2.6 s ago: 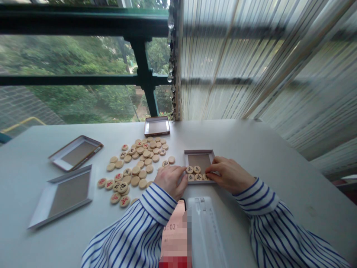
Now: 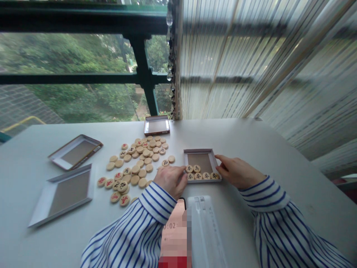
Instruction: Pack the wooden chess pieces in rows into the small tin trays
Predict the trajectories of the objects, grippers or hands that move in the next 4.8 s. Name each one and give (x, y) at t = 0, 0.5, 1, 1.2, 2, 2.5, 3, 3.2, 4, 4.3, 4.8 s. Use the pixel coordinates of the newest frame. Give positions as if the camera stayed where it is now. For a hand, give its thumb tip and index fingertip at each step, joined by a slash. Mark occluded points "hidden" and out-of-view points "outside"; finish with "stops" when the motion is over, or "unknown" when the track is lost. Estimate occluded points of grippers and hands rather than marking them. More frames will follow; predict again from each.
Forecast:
round wooden chess piece with black character: hidden hidden hidden hidden hidden hidden hidden hidden (126, 163) (124, 162) (116, 164)
left hand: (186, 175)/(188, 169) (187, 175)/(189, 171) (178, 167)/(179, 160) (167, 160)/(168, 154) (116, 161)/(119, 155) (115, 171)/(119, 166) (116, 171)/(121, 166) (117, 169)/(121, 163) (123, 169)/(124, 160) (124, 167)/(123, 158) (118, 166)/(119, 159)
right hand: (219, 166)/(213, 158) (218, 166)/(212, 159) (218, 158)/(217, 153) (218, 156)/(216, 153) (211, 158)/(209, 153) (179, 161)/(177, 158) (139, 172)/(134, 170) (136, 172)/(136, 172) (122, 164)/(126, 165) (119, 160)/(122, 164) (123, 157)/(125, 161)

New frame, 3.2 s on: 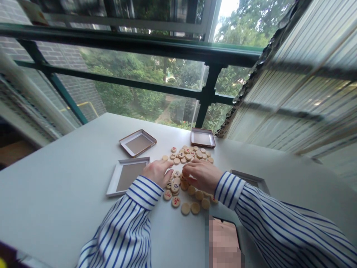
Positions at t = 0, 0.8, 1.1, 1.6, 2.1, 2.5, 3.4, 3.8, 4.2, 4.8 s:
round wooden chess piece with black character: hidden (185, 167) (183, 166) (172, 164) (166, 172) (159, 191) stops
round wooden chess piece with black character: (175, 186) (175, 186) (175, 186) (175, 186) (175, 186) (175, 186) (184, 195) stops
left hand: (172, 170)/(174, 165) (180, 171)/(180, 163) (184, 171)/(184, 163) (175, 167)/(175, 161) (167, 174)/(167, 169) (159, 194)/(160, 189) (159, 194)/(160, 189) (159, 193)/(160, 187) (160, 192)/(161, 182) (169, 158)/(169, 152)
right hand: (188, 178)/(186, 178) (186, 168)/(183, 169) (185, 164)/(182, 167) (186, 161)/(184, 165) (190, 176)/(187, 176) (186, 186)/(181, 182) (184, 195)/(185, 196) (184, 201)/(184, 202) (189, 194)/(187, 194) (190, 160)/(188, 158)

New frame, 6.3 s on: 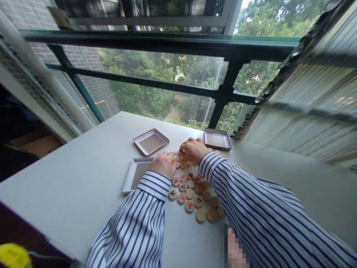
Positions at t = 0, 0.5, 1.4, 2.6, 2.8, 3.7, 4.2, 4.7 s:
round wooden chess piece with dark character: hidden (208, 158) (200, 156) (187, 167) (187, 168) (185, 169) hidden hidden
left hand: (176, 159)/(176, 154) (182, 161)/(183, 156) (193, 164)/(193, 155) (189, 170)/(188, 166) (188, 171)/(188, 167) (187, 172)/(187, 172) (188, 168)/(188, 163) (197, 168)/(197, 158)
right hand: (182, 153)/(182, 153) (204, 160)/(204, 158) (200, 156)/(200, 157) (207, 159)/(205, 159) (210, 161)/(207, 161) (212, 164)/(210, 162) (210, 167)/(208, 166) (208, 162)/(207, 163)

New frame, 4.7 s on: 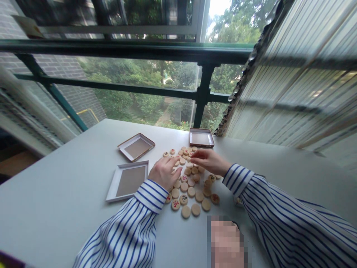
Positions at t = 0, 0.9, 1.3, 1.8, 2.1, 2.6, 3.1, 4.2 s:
round wooden chess piece with black character: (190, 159) (187, 164) (189, 166) (195, 171) (203, 175) (228, 193) (251, 194) (255, 180)
left hand: (180, 166)/(181, 158) (187, 169)/(188, 160) (190, 170)/(190, 163) (197, 175)/(196, 165) (205, 180)/(204, 171) (232, 199)/(229, 189) (257, 202)/(253, 192) (262, 188)/(256, 178)
right hand: (190, 160)/(190, 161) (187, 161)/(186, 164) (200, 156)/(197, 161) (224, 163)/(218, 166) (238, 176)/(228, 176) (267, 190)/(254, 189) (282, 194)/(271, 192) (277, 189)/(269, 188)

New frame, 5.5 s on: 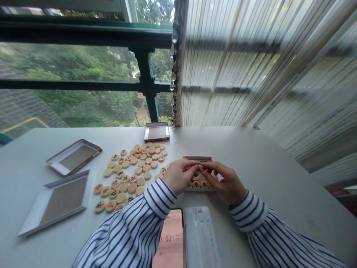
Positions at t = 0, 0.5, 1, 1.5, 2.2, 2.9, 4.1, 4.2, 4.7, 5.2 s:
round wooden chess piece with black character: (200, 167) (199, 170) (202, 169) (203, 170) (202, 174) stops
left hand: (200, 166)/(203, 165) (199, 168)/(201, 169) (191, 163)/(193, 162) (184, 166)/(186, 161) (183, 169)/(186, 160) stops
right hand: (206, 174)/(200, 166) (203, 177)/(199, 168) (205, 175)/(203, 168) (205, 174)/(203, 168) (205, 176)/(203, 171) (207, 172)/(203, 169) (206, 175)/(203, 173) stops

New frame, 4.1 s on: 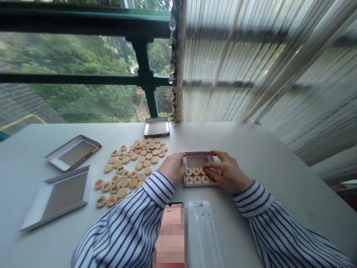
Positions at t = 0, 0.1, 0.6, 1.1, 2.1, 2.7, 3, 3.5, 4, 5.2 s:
left hand: (183, 164)/(187, 155) (183, 165)/(187, 156) (183, 165)/(187, 156) (183, 165)/(187, 156) (183, 164)/(187, 157) (183, 164)/(187, 156) (182, 164)/(186, 156) (182, 164)/(186, 156) (182, 160)/(184, 152) (142, 174)/(143, 173)
right hand: (207, 170)/(204, 168) (207, 170)/(204, 168) (208, 170)/(203, 168) (207, 170)/(204, 168) (208, 169)/(204, 167) (214, 161)/(210, 156) (214, 162)/(211, 156) (214, 162)/(210, 156) (216, 158)/(214, 154) (214, 161)/(211, 159)

